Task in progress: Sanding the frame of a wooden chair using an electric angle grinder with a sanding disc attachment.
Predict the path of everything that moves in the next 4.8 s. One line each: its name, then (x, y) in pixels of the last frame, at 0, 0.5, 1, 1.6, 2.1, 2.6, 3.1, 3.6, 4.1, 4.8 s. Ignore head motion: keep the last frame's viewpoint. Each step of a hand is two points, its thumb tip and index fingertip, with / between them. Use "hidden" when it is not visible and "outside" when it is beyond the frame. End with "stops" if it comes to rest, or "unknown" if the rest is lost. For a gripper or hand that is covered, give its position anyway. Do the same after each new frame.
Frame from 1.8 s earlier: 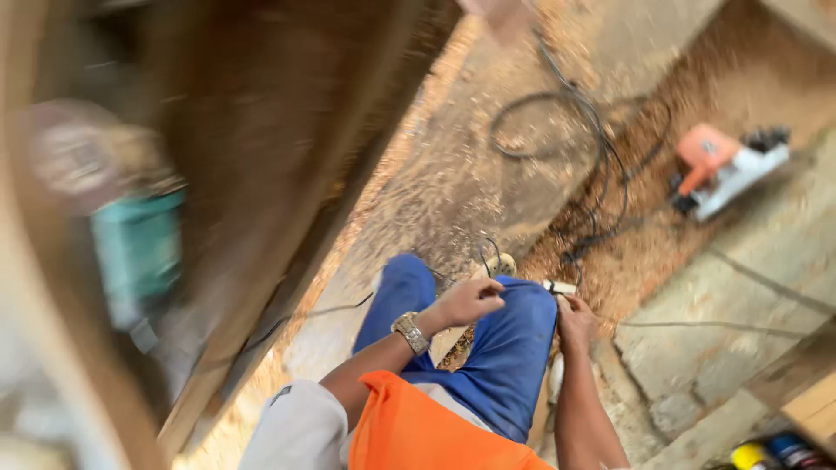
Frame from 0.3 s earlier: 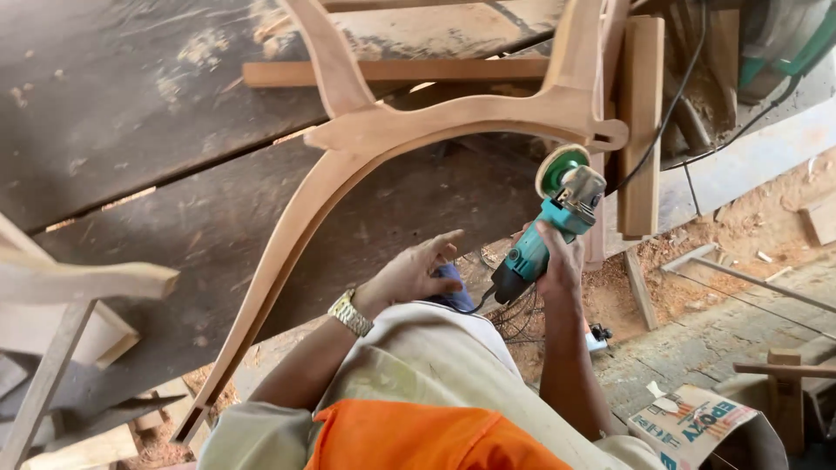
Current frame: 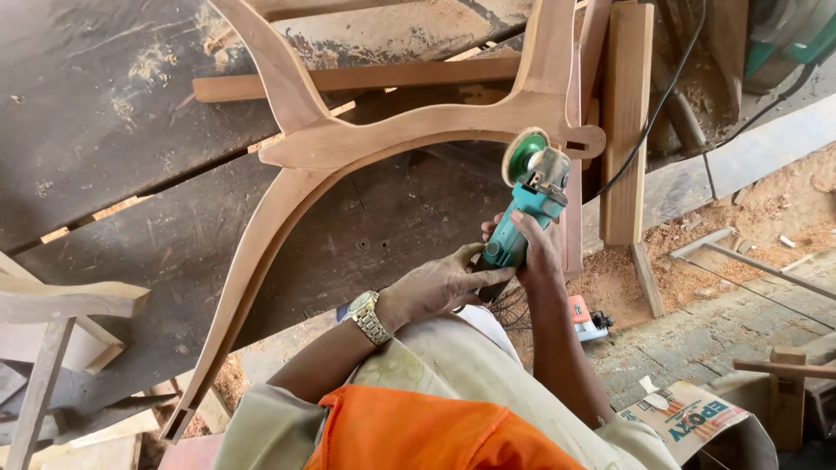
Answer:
teal angle grinder with sanding disc: (528, 215) (502, 205) (492, 184) (523, 181) (559, 186) (611, 202) (615, 195) (599, 189) (554, 176) (644, 190)
left hand: (482, 310)/(517, 274) (477, 307)/(499, 270) (507, 252)/(487, 200) (546, 244)/(525, 190) (576, 247)/(557, 206) (613, 262)/(594, 212) (618, 257)/(601, 205) (604, 252)/(588, 205) (580, 241)/(561, 192) (641, 251)/(625, 196)
right hand: (517, 215)/(512, 206) (483, 214)/(489, 203) (480, 201)/(503, 188) (515, 196)/(538, 182) (549, 199)/(557, 190) (595, 206)/(606, 195) (602, 200)/(609, 193) (587, 196)/(599, 190) (551, 190)/(561, 181) (627, 191)/(631, 188)

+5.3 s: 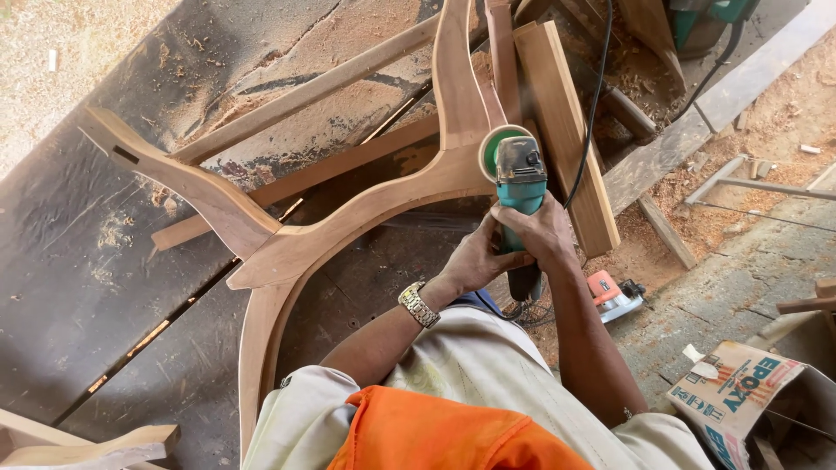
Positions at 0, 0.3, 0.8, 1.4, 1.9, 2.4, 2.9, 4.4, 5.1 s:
teal angle grinder with sanding disc: (520, 196) (486, 195) (473, 205) (540, 210) (578, 209) (532, 197) (449, 182) (213, 13) (234, 230)
left hand: (530, 263)/(510, 218) (504, 260)/(485, 224) (495, 265)/(471, 220) (553, 271)/(531, 229) (580, 272)/(561, 220) (546, 264)/(524, 214) (304, 279)/(254, 262) (255, 366)/(224, 367) (265, 192)/(256, 206)
right hand: (498, 211)/(509, 198) (465, 220)/(482, 205) (456, 226)/(470, 201) (519, 225)/(537, 207) (556, 222)/(565, 210) (511, 216)/(522, 200) (435, 206)/(443, 188) (243, 50)/(225, 6) (252, 238)/(231, 222)

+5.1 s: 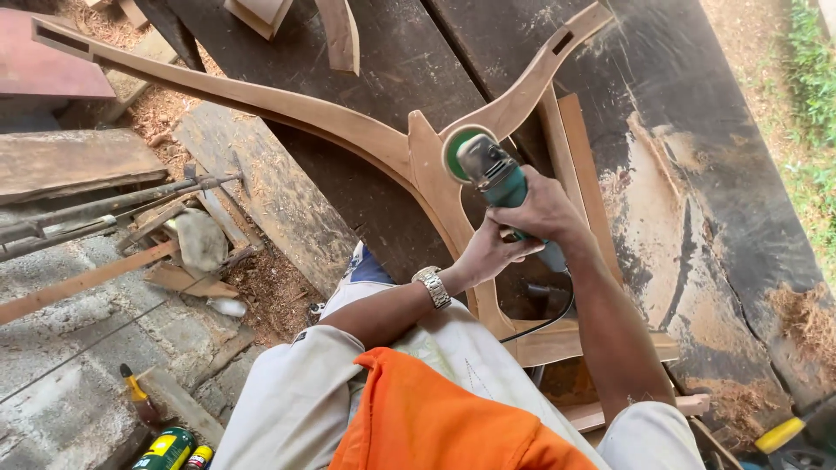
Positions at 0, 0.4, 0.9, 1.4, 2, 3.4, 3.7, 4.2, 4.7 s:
teal angle grinder with sanding disc: (503, 187) (485, 192) (484, 188) (520, 168) (592, 129) (633, 104) (596, 136) (545, 175) (489, 222)
left hand: (535, 244)/(518, 209) (524, 246)/(515, 219) (522, 241)/(513, 217) (552, 227)/(544, 197) (615, 192)/(598, 164) (654, 172)/(631, 141) (618, 198)/(598, 171) (570, 235)/(552, 207) (516, 281)/(509, 249)
right hand: (495, 216)/(511, 184) (480, 221)/(500, 190) (478, 216)/(499, 186) (509, 198)/(532, 168) (574, 156)/(596, 131) (613, 129)/(631, 109) (580, 159)/(598, 136) (530, 200)/(552, 174) (477, 250)/(501, 219)

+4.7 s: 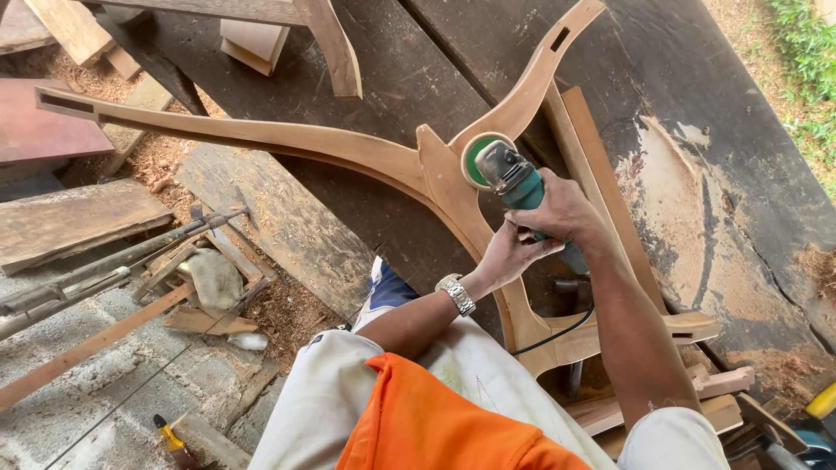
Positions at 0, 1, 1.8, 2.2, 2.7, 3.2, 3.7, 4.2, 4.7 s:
teal angle grinder with sanding disc: (520, 189) (436, 226) (458, 247) (471, 264) (470, 259) (447, 234) (447, 224) (520, 225) (535, 194)
left hand: (556, 244)/(543, 214) (416, 284)/(428, 245) (430, 303)/(445, 262) (439, 317)/(458, 275) (437, 311)/(456, 271) (423, 291)/(435, 254) (424, 283)/(437, 249) (491, 284)/(498, 241) (534, 258)/(528, 215)
right hand: (512, 218)/(531, 185) (408, 230)/(448, 235) (432, 248)/(464, 257) (445, 262)/(478, 272) (443, 257)/(474, 263) (419, 239)/(461, 235) (422, 230)/(467, 223) (492, 229)/(523, 227) (512, 208)/(538, 193)

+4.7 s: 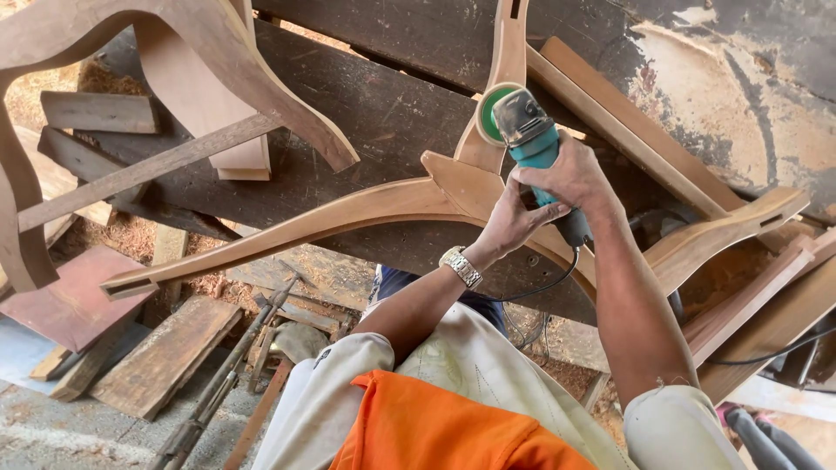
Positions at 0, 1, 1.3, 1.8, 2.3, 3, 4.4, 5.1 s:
teal angle grinder with sanding disc: (533, 149) (492, 179) (516, 128) (709, 179) (799, 347) (714, 317) (653, 334) (724, 306)
left hand: (565, 209)/(538, 170) (538, 219)/(512, 196) (557, 179)/(535, 158) (485, 221)/(475, 168) (506, 244)/(493, 186) (489, 247)/(518, 218) (683, 391)/(675, 364) (752, 371)/(728, 339)
right hand: (518, 175)/(536, 145) (492, 208)/(506, 173) (510, 160)/(522, 130) (680, 183)/(690, 172) (770, 346)/(790, 345) (684, 330)/(704, 318) (653, 364)/(667, 329) (711, 331)/(730, 303)

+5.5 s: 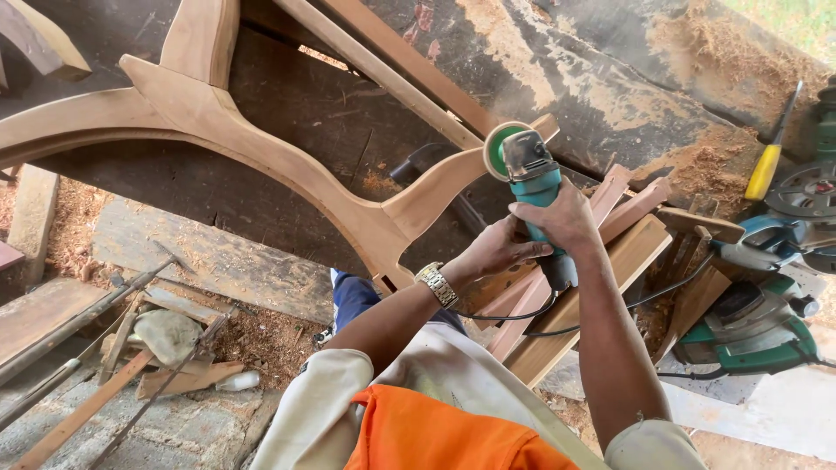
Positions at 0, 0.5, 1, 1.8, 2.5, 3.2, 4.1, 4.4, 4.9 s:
teal angle grinder with sanding disc: (534, 187) (585, 172) (569, 170) (515, 206) (435, 235) (490, 194) (507, 179) (447, 189) (376, 238)
left hand: (549, 250)/(539, 234) (590, 234)/(565, 215) (579, 237)/(554, 208) (534, 270)/(518, 240) (471, 293)/(462, 271) (513, 256)/(495, 226) (523, 241)/(503, 210) (477, 250)/(457, 220) (418, 286)/(404, 261)
right hand: (515, 207)/(539, 187) (564, 187)/(575, 177) (548, 186)/(561, 176) (496, 225)/(517, 201) (426, 266)/(448, 234) (474, 221)/(498, 193) (487, 199)/(513, 176) (432, 215)/(458, 188) (370, 268)/(393, 232)

